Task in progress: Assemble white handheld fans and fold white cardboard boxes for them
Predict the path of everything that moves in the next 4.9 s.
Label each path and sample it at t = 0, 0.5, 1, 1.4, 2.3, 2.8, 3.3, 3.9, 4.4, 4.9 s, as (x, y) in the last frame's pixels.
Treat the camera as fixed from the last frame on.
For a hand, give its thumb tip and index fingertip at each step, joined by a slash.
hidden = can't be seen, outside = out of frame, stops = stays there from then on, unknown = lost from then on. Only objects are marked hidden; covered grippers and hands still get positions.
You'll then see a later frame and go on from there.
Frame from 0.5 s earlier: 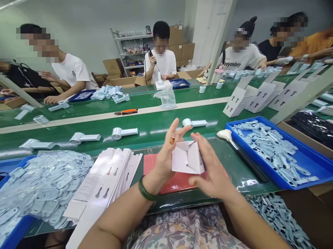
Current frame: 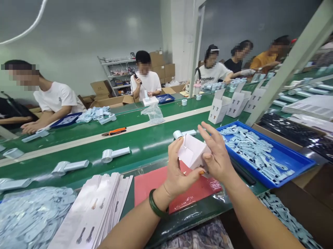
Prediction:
white cardboard box: (194, 152) (201, 120) (202, 110) (212, 111) stops
white handheld fan: (184, 133) (187, 133) (189, 132) (197, 135) (172, 175) (178, 182) (182, 186) (186, 182) (178, 133) (175, 133)
white handheld fan: (116, 154) (116, 154) (116, 154) (116, 154) (116, 154) (116, 154) (116, 154) (116, 154) (116, 154) (138, 168)
small fan handle cover with black dot: hidden hidden hidden hidden (180, 172) (185, 178) (186, 185) (189, 181) (182, 134) (177, 135)
left hand: (205, 177)/(184, 141) (186, 136)/(176, 129) (189, 136)/(186, 129) (195, 139)/(195, 133) (179, 180)/(178, 174) (179, 190)/(179, 186) (176, 192)/(181, 188) (175, 191)/(180, 188) (168, 134)/(168, 135) unknown
right hand: (207, 161)/(198, 132) (195, 127)/(194, 124) (196, 121)/(205, 115) (228, 131)/(230, 130) (182, 175)/(184, 180) (182, 189)/(178, 179) (182, 193)/(176, 184) (180, 191)/(175, 183) (251, 161)/(249, 159) (248, 159)/(251, 162)

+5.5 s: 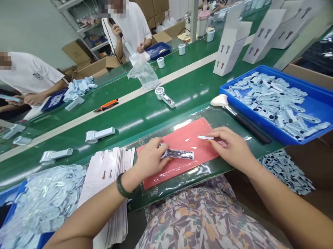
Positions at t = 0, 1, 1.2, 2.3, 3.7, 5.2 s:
white handheld fan: (174, 153) (175, 163) (175, 165) (170, 93) stops
white handheld fan: (100, 135) (100, 135) (100, 135) (117, 124) (165, 160) (142, 105)
small fan handle cover with black dot: (207, 138) (178, 161) (178, 163) (175, 94) stops
small fan handle cover with black dot: hidden hidden hidden hidden (171, 157) (146, 108)
left hand: (166, 156)/(165, 150) (174, 166)/(176, 161) (173, 166)/(177, 161) (121, 121)/(119, 123) (168, 158)/(170, 158) (140, 106)/(148, 105)
right hand: (209, 141)/(203, 140) (180, 166)/(173, 158) (179, 166)/(173, 156) (237, 96)/(232, 90) (176, 155)/(172, 155) (176, 139)/(176, 140)

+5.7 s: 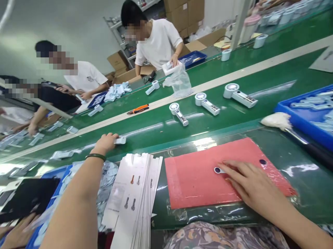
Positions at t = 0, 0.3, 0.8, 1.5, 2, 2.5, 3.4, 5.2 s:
white cardboard box: hidden hidden hidden hidden hidden hidden (130, 201) (217, 221)
white handheld fan: (118, 140) (136, 139) (199, 176) (203, 190) (208, 187) (187, 121) (223, 111) (223, 111)
small fan handle cover with black dot: (221, 170) (223, 173) (208, 171) (207, 184) (204, 182) (180, 123) hidden hidden
left hand: (120, 143)/(117, 140) (138, 142)/(137, 136) (202, 179)/(200, 164) (203, 191)/(203, 182) (195, 182)/(202, 179) (170, 119)/(175, 120) (140, 206)/(130, 185) unknown
right hand: (228, 176)/(215, 168) (228, 175)/(220, 169) (212, 172)/(208, 172) (207, 187)/(199, 177) (204, 186)/(197, 173) (263, 167)/(256, 153) (145, 163)/(143, 158) (236, 210)/(225, 195)

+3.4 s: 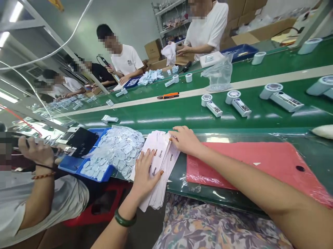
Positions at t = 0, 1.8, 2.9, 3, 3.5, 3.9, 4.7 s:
white cardboard box: (153, 163) (204, 175) (207, 148) (206, 150) (205, 132) (220, 148) (235, 147)
right hand: (171, 138)/(169, 134) (259, 193)/(249, 179) (298, 170)/(328, 132) (292, 172)/(302, 141) outside (248, 182)/(296, 130) (261, 182)/(329, 129)

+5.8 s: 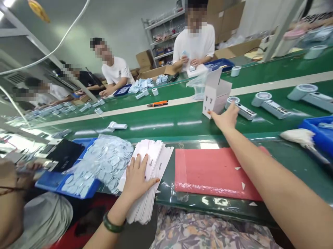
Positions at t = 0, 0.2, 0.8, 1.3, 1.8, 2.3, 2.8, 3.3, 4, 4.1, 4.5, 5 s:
white cardboard box: (142, 169) (143, 172) (157, 213) (219, 239) (222, 209) (247, 214) (270, 211) (262, 179) (244, 169) (243, 169) (243, 169) (234, 121)
left hand: (155, 177)/(146, 156) (152, 173)/(146, 157) (154, 171)/(155, 156) outside/(228, 206) (211, 210)/(202, 148) (228, 223)/(206, 144) (227, 200)/(289, 186) (239, 189)/(263, 169) (234, 163)/(229, 141) (236, 163)/(232, 147) (240, 164)/(239, 148) (215, 135)/(200, 114)
right hand: (182, 122)/(191, 115) (169, 141)/(174, 138) (183, 185)/(178, 177) (216, 231)/(211, 223) outside/(239, 203) (270, 242)/(241, 217) (245, 187)/(251, 169) (270, 170)/(248, 152) (237, 179)/(259, 150) (239, 179)/(259, 151) (237, 181)/(264, 152) (252, 162)/(251, 142)

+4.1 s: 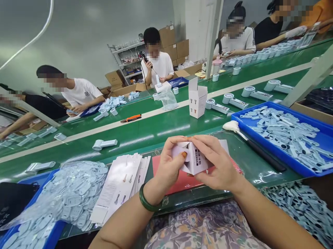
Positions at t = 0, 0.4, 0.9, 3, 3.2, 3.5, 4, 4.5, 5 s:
white cardboard box: (191, 157) (194, 157) (184, 123) (213, 96) stops
white cardboard box: (114, 187) (114, 187) (114, 187) (184, 179) (184, 178) (184, 176) (185, 171) (185, 164) (189, 155)
left hand: (186, 153)/(184, 143) (190, 154)/(188, 143) (172, 136)/(162, 122) unknown
right hand: (193, 166)/(191, 140) (193, 168)/(194, 140) (197, 150)/(197, 136) (186, 207)/(180, 192) unknown

